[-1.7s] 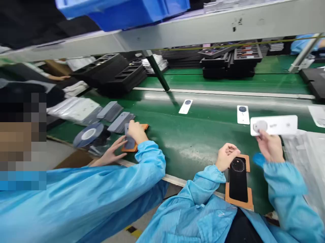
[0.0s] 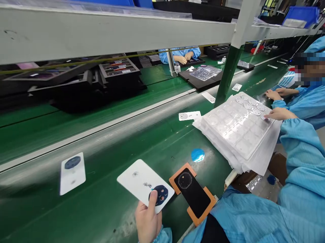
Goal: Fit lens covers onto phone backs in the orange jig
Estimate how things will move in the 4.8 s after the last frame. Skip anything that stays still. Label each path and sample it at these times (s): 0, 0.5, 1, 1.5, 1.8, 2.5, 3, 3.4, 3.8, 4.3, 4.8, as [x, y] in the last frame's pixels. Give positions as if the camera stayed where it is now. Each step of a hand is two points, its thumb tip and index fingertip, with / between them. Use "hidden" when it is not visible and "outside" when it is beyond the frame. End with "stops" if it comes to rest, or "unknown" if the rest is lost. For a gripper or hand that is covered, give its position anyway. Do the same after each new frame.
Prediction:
white phone back: [145, 185] [136, 197] [139, 197] [126, 205] [143, 193] [164, 186] [159, 182] [187, 195] [191, 190] [191, 191] [191, 192]
round lens cover: hidden [267, 115] [194, 172] [185, 180] [180, 184] [180, 185] [180, 185] hidden hidden hidden hidden
left hand: [154, 187]/[154, 183] [151, 191]/[144, 186] [152, 193]/[150, 189] [133, 203]/[138, 194] [160, 186]/[163, 187] [170, 184]/[171, 172] [159, 186]/[163, 175] [189, 200]/[190, 183] [189, 195]/[191, 183] [189, 199]/[188, 186] [189, 205]/[183, 186]
right hand: [274, 95]/[284, 102] [264, 111]/[274, 111] [198, 172]/[193, 170] [195, 174]/[185, 184] [185, 179]/[180, 182] [177, 172]/[175, 176] [191, 157]/[193, 159] [199, 171]/[195, 169] [199, 179]/[191, 185] [201, 182]/[185, 180] [204, 189]/[192, 192]

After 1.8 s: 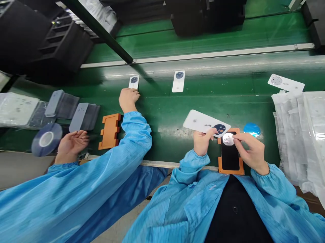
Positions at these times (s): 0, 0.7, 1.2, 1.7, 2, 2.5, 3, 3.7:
white phone back: [206, 124] [222, 131] [216, 125] [233, 152] [232, 150] [230, 151] [233, 152] [259, 129]
left hand: [215, 128]/[214, 130] [226, 133]/[228, 126] [216, 128]/[217, 123] [228, 155]/[236, 146] [224, 151]/[231, 145] [222, 153]/[226, 145] [222, 156]/[225, 142] [242, 139]/[235, 142]
right hand: [235, 140]/[230, 138] [234, 130]/[231, 131] [247, 127]/[247, 130] [249, 144]/[245, 139] [243, 149]/[231, 147] [239, 152]/[229, 139] [242, 159]/[232, 152] [244, 135]/[249, 129]

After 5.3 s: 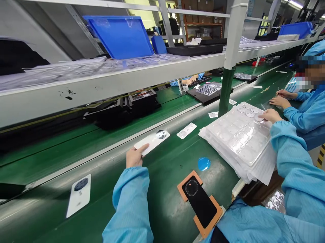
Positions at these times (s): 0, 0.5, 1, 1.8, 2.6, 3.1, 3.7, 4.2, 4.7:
white phone back: [152, 141] [149, 188] [137, 213] [147, 203] [169, 185] [165, 186] [175, 179] [184, 195] [193, 196]
round lens cover: [259, 117] [202, 175] [191, 188] [190, 188] [190, 188] [190, 188] [190, 188] hidden hidden
round blue protective film: hidden hidden hidden hidden hidden hidden [189, 167] [202, 163] hidden
left hand: [151, 145]/[145, 146] [147, 183]/[148, 180] [142, 205]/[142, 201] [167, 189]/[166, 191] [180, 188]/[180, 174] [172, 188]/[177, 182] [176, 183]/[182, 179] [189, 205]/[190, 187] [197, 204]/[198, 191]
right hand: [257, 115]/[263, 116] [203, 178]/[204, 176] [199, 180]/[194, 191] [195, 183]/[190, 184] [183, 177]/[181, 178] [188, 170]/[187, 173] [195, 165]/[195, 168] [206, 170]/[205, 169] [207, 188]/[197, 193]

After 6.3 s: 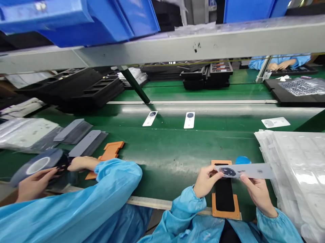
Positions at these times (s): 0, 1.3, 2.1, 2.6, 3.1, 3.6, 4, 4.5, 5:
white phone back: [244, 171] [250, 123] stops
white phone back: [189, 120] hidden hidden [195, 167] [202, 157] [215, 159] [211, 157] [222, 160] [227, 160]
round lens cover: hidden outside [297, 204] [225, 167] [222, 170] [223, 170] stops
right hand: [240, 177]/[236, 172] outside [289, 194]/[278, 186] [234, 174]/[225, 169] [224, 181]/[220, 178] [231, 171]/[228, 167] [229, 171]/[229, 168] [227, 164]/[226, 164] [231, 163]/[228, 164]

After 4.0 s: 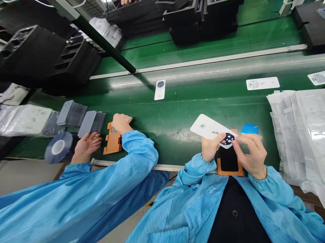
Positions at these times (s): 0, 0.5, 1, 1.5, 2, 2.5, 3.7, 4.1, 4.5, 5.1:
white phone back: [213, 131] [223, 135] [229, 137] [222, 130] [230, 136] [230, 138] [228, 153] stops
left hand: [225, 133]/[223, 136] [225, 139]/[232, 132] [233, 144]/[238, 132] [222, 134]/[225, 129] [234, 143]/[235, 126] [234, 146]/[236, 128] [223, 154]/[230, 146] [221, 151]/[228, 143] [221, 150]/[227, 142] [219, 159]/[226, 147]
right hand: [234, 141]/[234, 139] [232, 135]/[231, 135] [236, 133]/[233, 135] [239, 131]/[236, 131] [237, 130]/[233, 132] [238, 131]/[234, 133] [239, 152]/[230, 147] [238, 151]/[229, 145] [236, 150]/[227, 140] [239, 158]/[229, 145]

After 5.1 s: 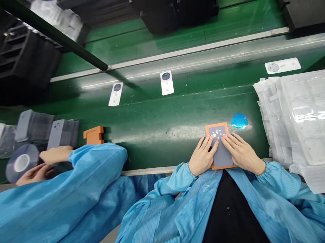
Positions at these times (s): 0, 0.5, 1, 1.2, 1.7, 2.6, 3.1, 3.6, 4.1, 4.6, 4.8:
white phone back: [220, 146] [225, 147] [247, 127] [237, 128] [228, 125] [258, 71] stops
white phone back: [167, 82] [167, 82] [167, 82] [167, 82] [167, 82] [167, 82] [167, 82] [182, 85] [209, 89] [176, 110] [176, 117]
round lens cover: hidden hidden hidden hidden hidden hidden hidden hidden outside outside [305, 124]
left hand: [212, 154]/[218, 142] [214, 148]/[214, 131] [233, 138]/[231, 137] [226, 134]/[223, 138] [215, 132]/[211, 130] [200, 127]/[196, 124] [183, 87]/[175, 83] unknown
right hand: [231, 151]/[220, 139] [234, 148]/[224, 143] [244, 132]/[236, 127] [240, 132]/[234, 128] [223, 137]/[223, 127] [230, 88]/[233, 92] [223, 134]/[222, 136] [273, 194]/[258, 183] outside unknown

